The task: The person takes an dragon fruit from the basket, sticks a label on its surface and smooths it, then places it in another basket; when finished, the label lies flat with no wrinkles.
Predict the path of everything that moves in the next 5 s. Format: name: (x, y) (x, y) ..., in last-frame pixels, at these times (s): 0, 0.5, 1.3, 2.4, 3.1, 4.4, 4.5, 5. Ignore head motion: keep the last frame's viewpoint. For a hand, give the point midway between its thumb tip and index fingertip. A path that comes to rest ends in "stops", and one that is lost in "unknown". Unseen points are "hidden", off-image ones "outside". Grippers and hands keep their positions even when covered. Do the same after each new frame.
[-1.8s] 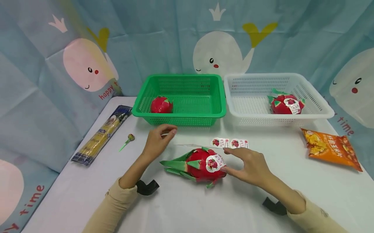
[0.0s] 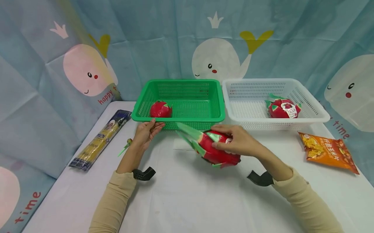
red dragon fruit with green leaves: (214, 148) (249, 97) (260, 109) stops
red dragon fruit with green leaves: (161, 110) (161, 110) (161, 110) (161, 110) (173, 110) (186, 103) (195, 124) (202, 162)
left hand: (153, 121) (153, 120) (153, 121) (148, 105) (167, 106) (180, 104) (189, 124) (201, 163)
right hand: (209, 138) (251, 87) (259, 101) (279, 127) (278, 121) stops

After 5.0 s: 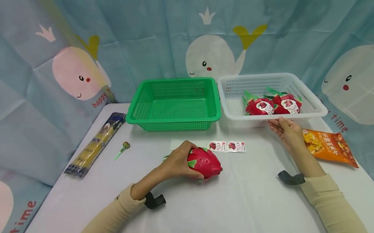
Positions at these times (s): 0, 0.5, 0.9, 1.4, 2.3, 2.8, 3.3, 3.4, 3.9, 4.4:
white and red fruit label sticker: (217, 146) (217, 146) (217, 146) (218, 146) (219, 142) (222, 144) (223, 140) (223, 139) (223, 138) (214, 146)
left hand: (197, 164) (195, 163) (189, 147) (185, 138) (184, 138) (186, 137) (183, 137) (182, 137) (180, 136) (205, 138)
right hand: (275, 117) (245, 134) (226, 143) (227, 145) (224, 141) (213, 142) (218, 138) (220, 134) (220, 132) (209, 137)

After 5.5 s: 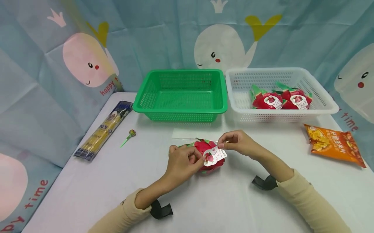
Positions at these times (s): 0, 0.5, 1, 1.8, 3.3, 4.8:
left hand: (198, 160) (196, 162) (204, 159) (203, 160) (200, 153) (155, 112)
right hand: (216, 148) (212, 147) (211, 153) (215, 155) (209, 157) (188, 155)

